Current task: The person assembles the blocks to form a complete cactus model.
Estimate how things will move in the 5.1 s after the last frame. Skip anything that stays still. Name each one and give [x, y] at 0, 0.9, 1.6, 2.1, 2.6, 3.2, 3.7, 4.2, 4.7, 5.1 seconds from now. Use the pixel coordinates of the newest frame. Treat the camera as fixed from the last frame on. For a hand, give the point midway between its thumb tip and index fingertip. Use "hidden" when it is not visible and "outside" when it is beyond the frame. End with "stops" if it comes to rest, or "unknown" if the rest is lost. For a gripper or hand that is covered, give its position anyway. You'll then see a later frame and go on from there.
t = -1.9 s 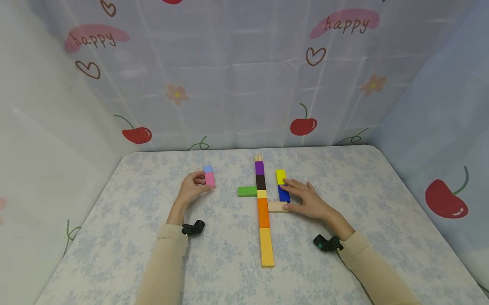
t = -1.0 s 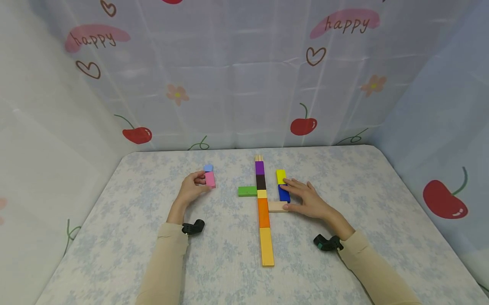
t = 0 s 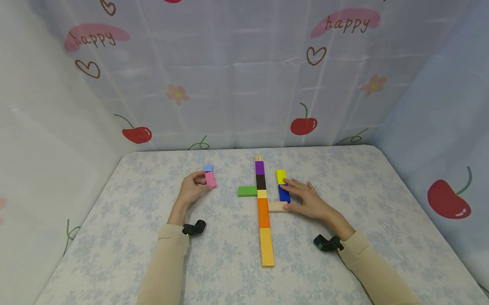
pink rectangular block: [211, 180] [226, 173] [238, 177] stops
left hand: [210, 179] [226, 174] [238, 176] [239, 177] [240, 178] [241, 179] [241, 179] [240, 178] [240, 178] [233, 172]

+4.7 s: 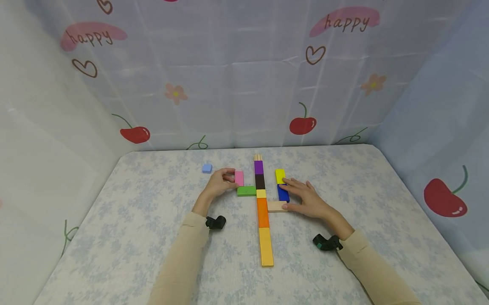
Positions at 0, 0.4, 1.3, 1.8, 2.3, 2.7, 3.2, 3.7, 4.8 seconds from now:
small light blue block: [207, 169] [207, 169] [207, 169] [207, 169] [207, 168] [208, 169] [208, 169] [212, 168] [238, 166]
left hand: [239, 177] [232, 171] [206, 166] [208, 167] [207, 168] [207, 168] [207, 168] [212, 166] [237, 165]

